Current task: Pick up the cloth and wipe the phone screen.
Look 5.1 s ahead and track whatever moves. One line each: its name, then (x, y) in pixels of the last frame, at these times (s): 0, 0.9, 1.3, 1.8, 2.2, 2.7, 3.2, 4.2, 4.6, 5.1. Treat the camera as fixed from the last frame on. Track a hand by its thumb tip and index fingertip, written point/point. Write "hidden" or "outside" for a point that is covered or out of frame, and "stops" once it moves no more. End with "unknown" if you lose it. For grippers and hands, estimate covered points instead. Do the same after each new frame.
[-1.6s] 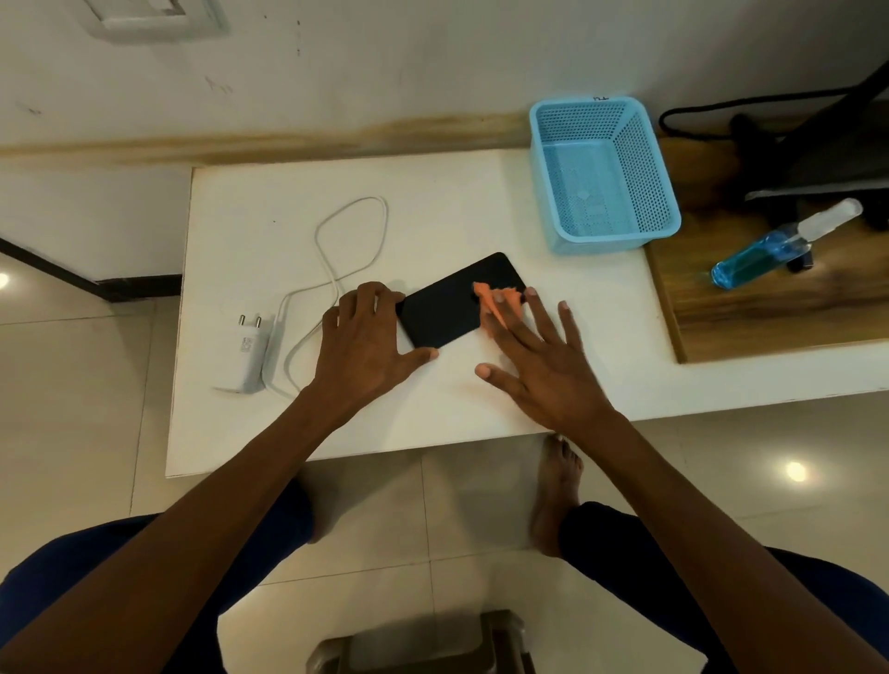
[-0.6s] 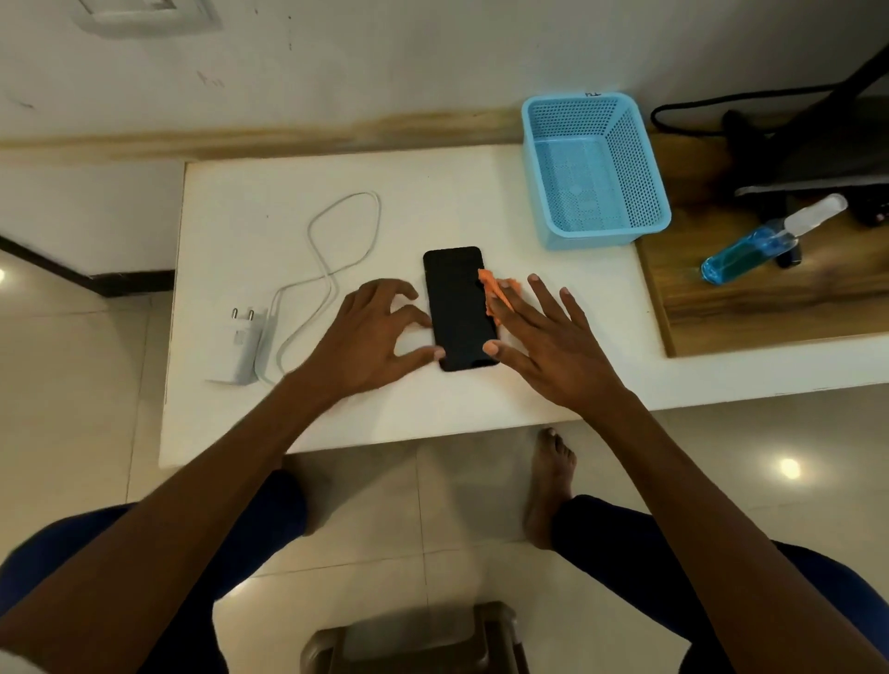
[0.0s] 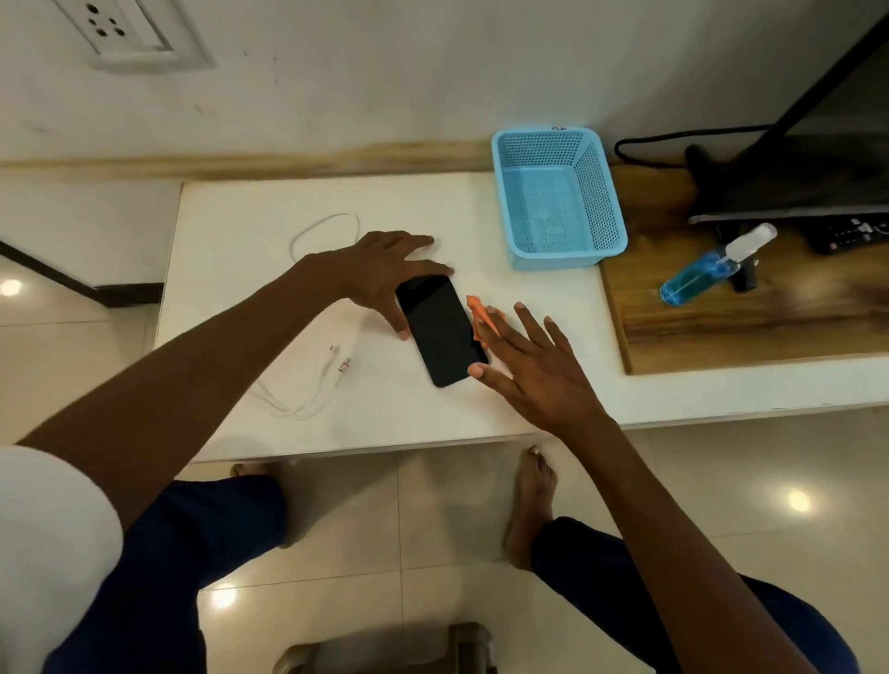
black smartphone: (442, 329) (401, 326) (403, 325) (413, 315) stops
small orange cloth: (482, 315) (433, 302) (386, 322) (402, 326) (432, 307) (388, 294) (459, 279) (462, 291) (472, 321) (409, 331)
left hand: (410, 335)/(446, 267) (359, 366)/(339, 293) (361, 360)/(345, 300) (373, 353)/(355, 295) stops
right hand: (476, 363)/(482, 302) (418, 350)/(429, 292) (374, 376)/(385, 326) (388, 387)/(403, 334) (410, 357)/(428, 300) (366, 343)/(385, 296) (429, 326)/(457, 267) (435, 336)/(460, 281) (444, 380)/(467, 318) (384, 399)/(403, 342)

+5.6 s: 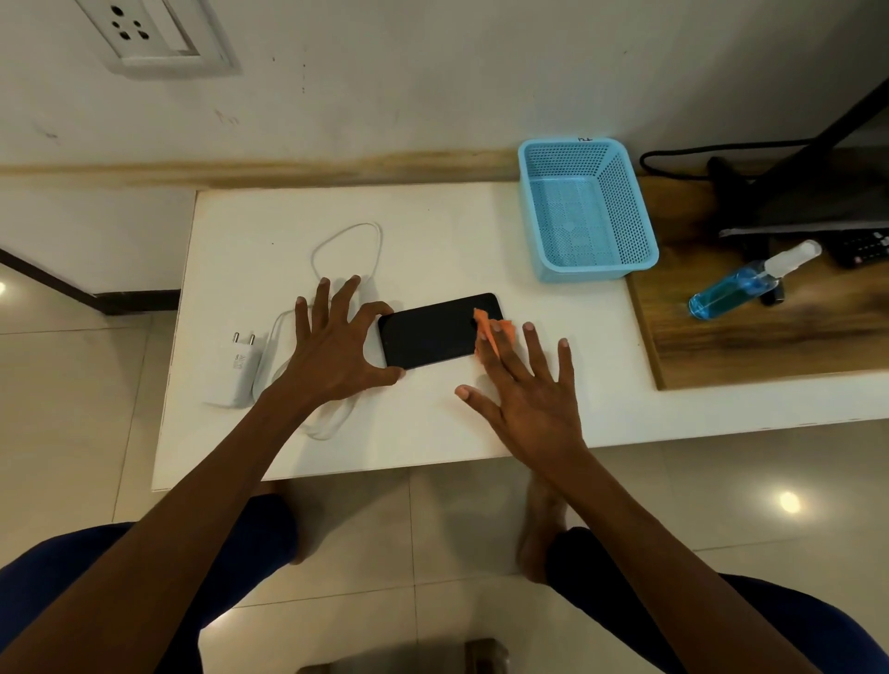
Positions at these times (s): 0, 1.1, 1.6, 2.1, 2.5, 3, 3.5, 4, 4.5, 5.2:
small orange cloth: (493, 332) (425, 300) (443, 295) (491, 306) (488, 323) (410, 338) (484, 307) (459, 281) (399, 309) (461, 324)
right hand: (465, 387)/(487, 330) (398, 354)/(414, 302) (420, 344)/(435, 298) (469, 357)/(485, 300) (463, 379)/(481, 318) (389, 409)/(403, 346) (460, 355)/(480, 300) (431, 327)/(450, 278) (378, 368)/(390, 314) (434, 380)/(452, 322)

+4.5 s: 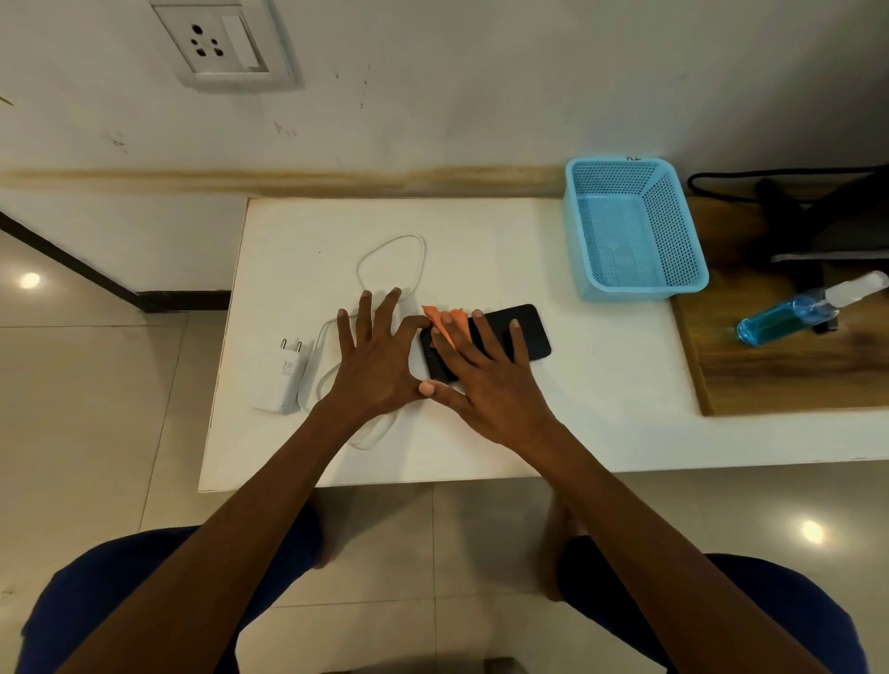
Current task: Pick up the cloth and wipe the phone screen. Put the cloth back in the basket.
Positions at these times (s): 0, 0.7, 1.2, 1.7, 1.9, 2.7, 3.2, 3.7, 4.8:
small orange cloth: (446, 324) (507, 342) (559, 322) (487, 328) (484, 333) (508, 342) (499, 327) (517, 326) (621, 235)
left hand: (446, 380)/(421, 314) (444, 376)/(426, 313) (443, 372)/(431, 306) (464, 306)/(473, 307) (467, 310)/(468, 321) (492, 325)/(486, 314) (486, 309)/(485, 308) (498, 314)/(503, 313) (601, 317)/(589, 275)
right hand: (425, 383)/(434, 328) (480, 397)/(496, 339) (542, 366)/(558, 314) (502, 374)/(489, 325) (498, 376)/(483, 329) (511, 334)/(523, 307) (519, 322)/(514, 309) (538, 307)/(534, 292) (651, 234)/(646, 225)

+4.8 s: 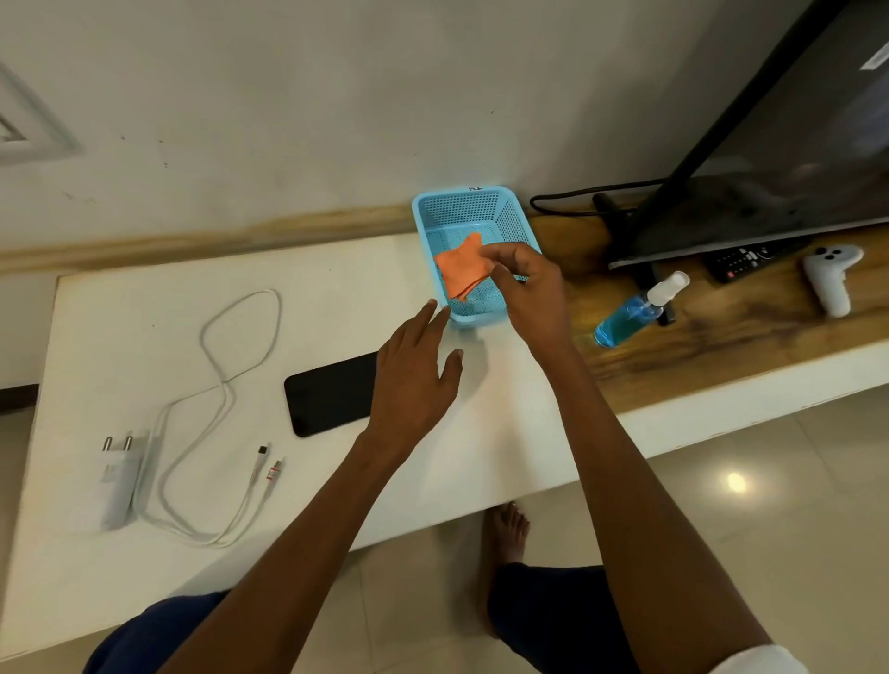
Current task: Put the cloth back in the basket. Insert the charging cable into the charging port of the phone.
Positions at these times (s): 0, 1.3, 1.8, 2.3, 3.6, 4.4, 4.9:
small orange cloth: (464, 265) (466, 298) (461, 257) (478, 295) (466, 299) stops
left hand: (459, 349)/(443, 308) (462, 354)/(442, 312) (458, 353)/(443, 309) (458, 352)/(443, 309) (459, 352)/(443, 310) (354, 333)/(354, 306) (268, 413)/(256, 370)
right hand: (491, 261)/(484, 253) (495, 301)/(483, 289) (481, 259)/(480, 246) (496, 285)/(481, 275) (458, 292)/(467, 278) (410, 283)/(407, 281) (354, 429)/(357, 334)

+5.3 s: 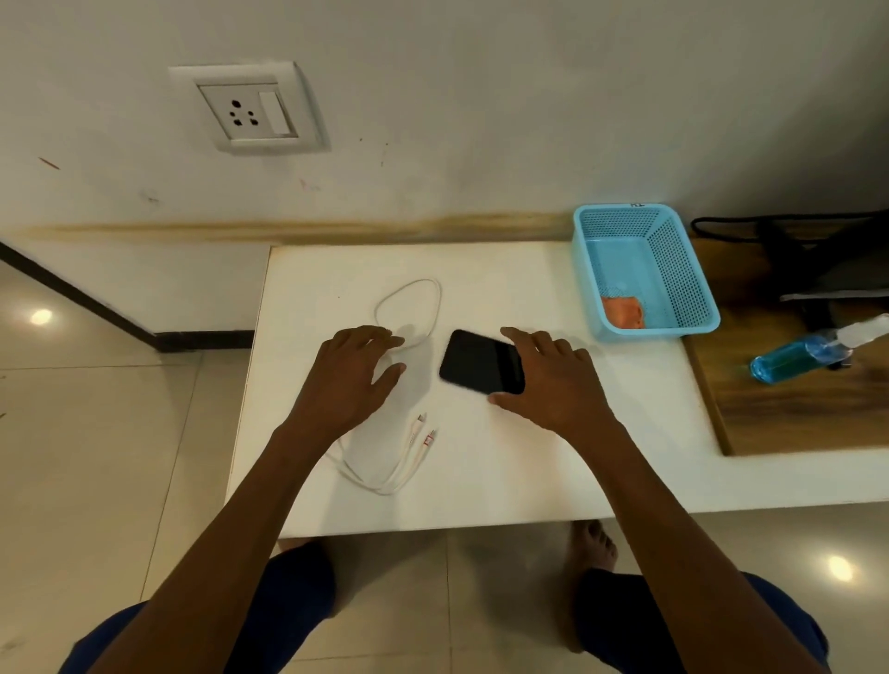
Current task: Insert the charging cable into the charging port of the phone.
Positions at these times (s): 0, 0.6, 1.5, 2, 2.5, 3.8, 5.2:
black smartphone: (495, 366) (476, 354) stops
white charging cable: (390, 349) (390, 349) (388, 355) (388, 347) (408, 316) (419, 307) (421, 357)
left hand: (397, 369)/(396, 343) (398, 365)/(399, 352) (324, 354)/(326, 355) (298, 323)/(305, 324) (350, 347)/(357, 349) (424, 330)/(417, 343) (426, 405)/(403, 415)
right hand: (492, 393)/(510, 328) (451, 357)/(508, 304) (393, 461)/(378, 448) (407, 391)/(402, 390) (454, 363)/(449, 358) (460, 424)/(447, 419) (540, 357)/(532, 350)

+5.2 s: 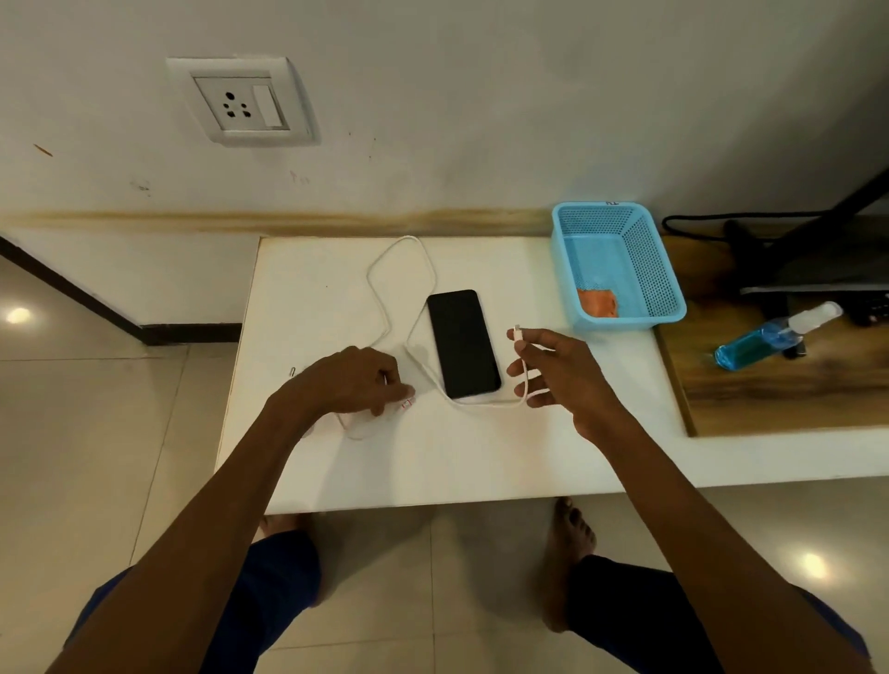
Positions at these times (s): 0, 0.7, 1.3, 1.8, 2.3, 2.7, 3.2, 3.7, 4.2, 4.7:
black smartphone: (463, 343) (463, 343) (469, 340) (463, 338) (451, 308) (414, 304) (368, 295) (309, 289) (293, 294) (294, 293)
white charging cable: (406, 342) (413, 312) (399, 333) (399, 333) (394, 328) (483, 373) (436, 364) (388, 346) (372, 344) (373, 348)
left hand: (410, 388)/(388, 397) (415, 311)/(426, 326) (426, 313)/(441, 334) (430, 309)/(453, 324) (412, 287)/(469, 292) (375, 268)/(446, 268) (302, 268)/(394, 248) (232, 272)/(324, 236) (214, 283)/(301, 241) (217, 276)/(304, 237)
right hand: (519, 341)/(511, 335) (515, 355)/(504, 345) (515, 339)/(504, 338) (511, 345)/(499, 339) (506, 319)/(497, 291) (522, 322)/(513, 310) (471, 314)/(463, 301) (412, 317)/(410, 306) (387, 319)/(384, 307) (388, 323)/(387, 312)

